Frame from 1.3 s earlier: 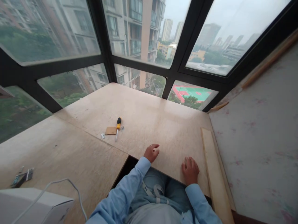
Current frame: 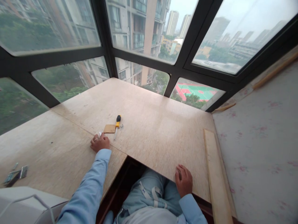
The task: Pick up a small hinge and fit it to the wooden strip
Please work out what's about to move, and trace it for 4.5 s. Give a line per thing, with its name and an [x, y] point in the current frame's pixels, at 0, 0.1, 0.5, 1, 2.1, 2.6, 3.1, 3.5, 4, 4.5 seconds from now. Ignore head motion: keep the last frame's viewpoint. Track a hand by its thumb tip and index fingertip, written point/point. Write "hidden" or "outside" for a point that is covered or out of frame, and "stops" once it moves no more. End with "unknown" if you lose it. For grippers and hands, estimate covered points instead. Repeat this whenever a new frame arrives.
small metal hinge: [100, 134] [100, 134] [100, 134] [100, 134] [100, 136] [112, 132] [124, 129] [161, 141] [177, 148] [181, 150]
left hand: [104, 137]/[104, 134] [104, 137]/[103, 134] [104, 137]/[102, 133] [105, 138]/[102, 134] [101, 137]/[99, 135] [101, 138]/[98, 134] [124, 131]/[123, 128] [162, 141]/[158, 137] [180, 150]/[175, 147] [180, 152]/[179, 149]

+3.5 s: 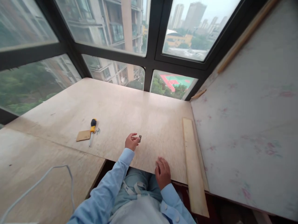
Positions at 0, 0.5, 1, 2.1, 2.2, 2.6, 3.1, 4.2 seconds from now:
small metal hinge: [140, 138] [156, 142] [160, 143] [159, 147] [159, 147] [160, 148] [160, 149] [161, 152]
left hand: [140, 138]/[137, 135] [158, 143]/[154, 141] [158, 146]/[157, 142] [157, 149]/[157, 146] [157, 149]/[157, 146] [157, 150]/[158, 146] [159, 150]/[159, 148] [161, 154]/[160, 151]
right hand: [159, 167]/[156, 161] [159, 167]/[156, 161] [159, 167]/[156, 162] [162, 154]/[163, 148] [160, 153]/[164, 145] [158, 152]/[160, 144] [160, 153]/[160, 147] [162, 155]/[162, 152]

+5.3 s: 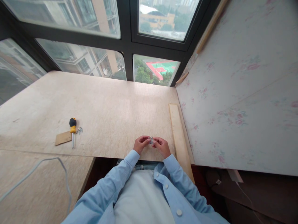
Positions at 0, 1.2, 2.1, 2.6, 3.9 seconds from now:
small metal hinge: [151, 141] [151, 140] [168, 128] [172, 128] [169, 128]
left hand: [150, 140]/[149, 138] [149, 140]/[148, 137] [170, 126]/[166, 125] [175, 126]/[172, 124] [170, 125]/[168, 124]
right hand: [153, 141]/[152, 139] [154, 142]/[152, 141] [167, 147]/[164, 143] [172, 147]/[170, 144] [176, 147]/[174, 143]

